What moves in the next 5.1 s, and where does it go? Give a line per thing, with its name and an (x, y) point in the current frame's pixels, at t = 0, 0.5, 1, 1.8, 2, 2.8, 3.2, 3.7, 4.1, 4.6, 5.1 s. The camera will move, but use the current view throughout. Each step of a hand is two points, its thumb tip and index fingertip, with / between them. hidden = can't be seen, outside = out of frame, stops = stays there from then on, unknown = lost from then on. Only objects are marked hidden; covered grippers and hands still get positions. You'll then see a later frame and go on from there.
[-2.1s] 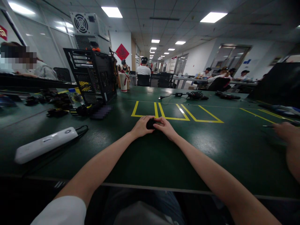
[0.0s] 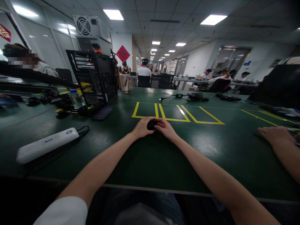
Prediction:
black computer mouse: (151, 125) (152, 125) (151, 124) (152, 125) (152, 125) (151, 125) (151, 124) (152, 124) (152, 123) (156, 123) (137, 196)
left hand: (154, 130)/(156, 118) (154, 130)/(156, 118) (154, 130)/(156, 118) (154, 131)/(156, 118) (154, 131)/(156, 118) (153, 130)/(155, 118) (154, 130)/(155, 118) (154, 129)/(153, 119) (155, 128)/(153, 118) (160, 126)/(156, 116) (142, 209)/(155, 180)
right hand: (156, 127)/(155, 121) (156, 127)/(155, 120) (156, 127)/(155, 120) (156, 129)/(156, 123) (157, 129)/(156, 122) (156, 131)/(154, 122) (157, 127)/(155, 119) (157, 129)/(157, 121) (157, 130)/(157, 122) (161, 128)/(161, 122) (156, 210)/(149, 173)

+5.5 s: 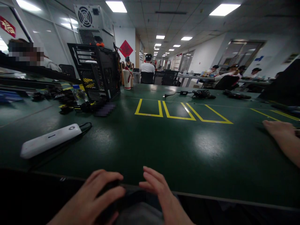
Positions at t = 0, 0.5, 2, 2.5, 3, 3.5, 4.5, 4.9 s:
black computer mouse: (109, 199) (61, 158) (153, 124) stops
left hand: (110, 199)/(121, 188) (69, 160)/(73, 148) (156, 130)/(159, 117) (158, 130)/(160, 115) (157, 130)/(159, 116) (157, 130)/(160, 115) (156, 130)/(159, 117) (156, 129)/(158, 117)
right hand: (145, 223)/(145, 174) (204, 168)/(205, 157) (157, 126)/(158, 120) (159, 127)/(159, 120) (160, 124)/(159, 120) (160, 124)/(159, 120) (158, 127)/(158, 120) (157, 126)/(156, 119)

